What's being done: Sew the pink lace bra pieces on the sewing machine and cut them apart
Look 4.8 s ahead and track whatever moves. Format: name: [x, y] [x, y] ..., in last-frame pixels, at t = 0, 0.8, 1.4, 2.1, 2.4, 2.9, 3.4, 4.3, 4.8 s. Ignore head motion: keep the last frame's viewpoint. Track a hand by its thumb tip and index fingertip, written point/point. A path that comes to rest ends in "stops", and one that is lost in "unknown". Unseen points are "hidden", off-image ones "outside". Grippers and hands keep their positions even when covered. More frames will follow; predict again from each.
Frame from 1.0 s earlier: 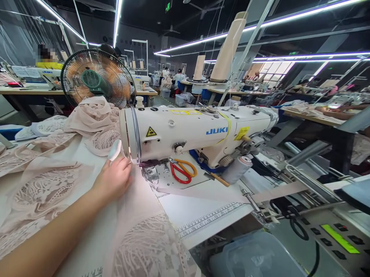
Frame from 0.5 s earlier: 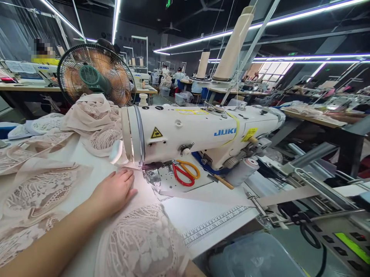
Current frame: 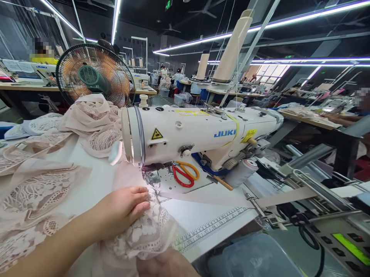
pink lace bra piece: [142, 227] [140, 224] [134, 217] [122, 224] [122, 226] [122, 226] [123, 226] [115, 228] [113, 230]
left hand: [147, 201]/[151, 204] [147, 201]/[147, 193] [135, 194]/[141, 182] [133, 226]/[149, 226] [134, 225]/[150, 221] [140, 226]/[145, 217] [142, 210]/[146, 205] [133, 188]/[145, 186] [134, 183]/[144, 183]
right hand: [149, 249]/[125, 249] [137, 255]/[114, 244] [130, 246]/[118, 236] [153, 217]/[151, 209] [156, 207]/[156, 210] [156, 206]/[161, 212] [155, 208]/[153, 203] [156, 207]/[150, 196] [156, 207]/[150, 197]

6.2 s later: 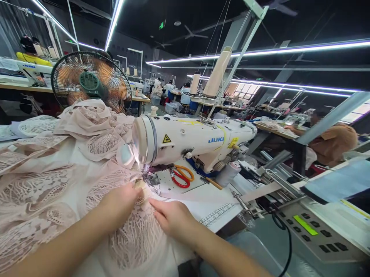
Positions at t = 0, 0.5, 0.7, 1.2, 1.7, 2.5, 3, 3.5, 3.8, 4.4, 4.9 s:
pink lace bra piece: [132, 215] [130, 214] [132, 214] [134, 215] [132, 215] [133, 213] [133, 211] stops
right hand: [157, 213]/[148, 202] [157, 211]/[149, 201] [157, 210]/[149, 199] [159, 211]/[156, 196] [158, 214]/[151, 199] [159, 213]/[151, 196] [160, 209]/[151, 194] [158, 207]/[150, 190] [158, 205]/[150, 189] [159, 204]/[152, 193] [161, 211]/[148, 187]

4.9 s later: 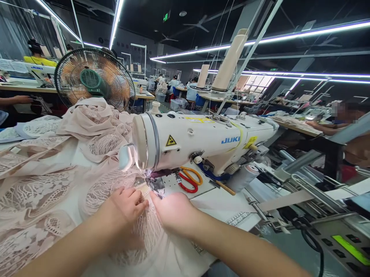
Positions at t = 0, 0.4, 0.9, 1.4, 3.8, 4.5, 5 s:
pink lace bra piece: [134, 217] [131, 218] [132, 215] [137, 213] [135, 201] [136, 193] [134, 195]
left hand: [142, 244]/[146, 208] [142, 252]/[147, 206] [141, 257]/[148, 200] [149, 254]/[145, 198] [145, 219]/[149, 205] [144, 213]/[141, 189] [139, 214]/[148, 196]
right hand: [165, 219]/[152, 192] [167, 220]/[153, 192] [168, 221]/[153, 192] [174, 221]/[159, 203] [166, 220]/[152, 198] [167, 221]/[153, 198] [188, 236]/[178, 237]

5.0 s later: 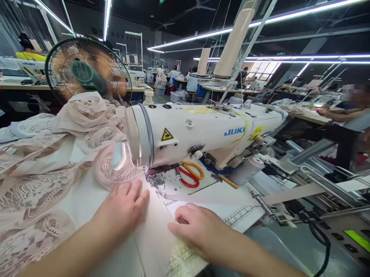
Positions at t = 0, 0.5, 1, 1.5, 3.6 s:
pink lace bra piece: [133, 192] [129, 188] [123, 180] [118, 178] [105, 156]
left hand: [138, 211]/[147, 193] [149, 247]/[158, 213] [145, 218]/[153, 214] [142, 226]/[152, 204] [100, 162]/[104, 143]
right hand: [188, 232]/[179, 233] [183, 226]/[173, 226] [174, 217]/[163, 211] [174, 215]/[155, 196] [173, 219]/[148, 195]

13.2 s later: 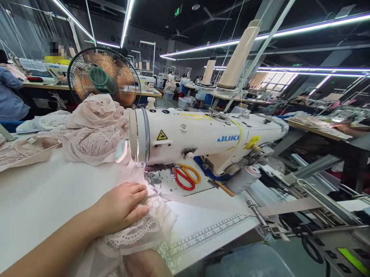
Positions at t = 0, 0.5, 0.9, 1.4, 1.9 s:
pink lace bra piece: [133, 227] [134, 221] [133, 215] [128, 216] [117, 216]
left hand: [146, 208]/[150, 194] [143, 208]/[149, 189] [142, 201]/[146, 184] [125, 207]/[139, 194] [138, 217]/[142, 221]

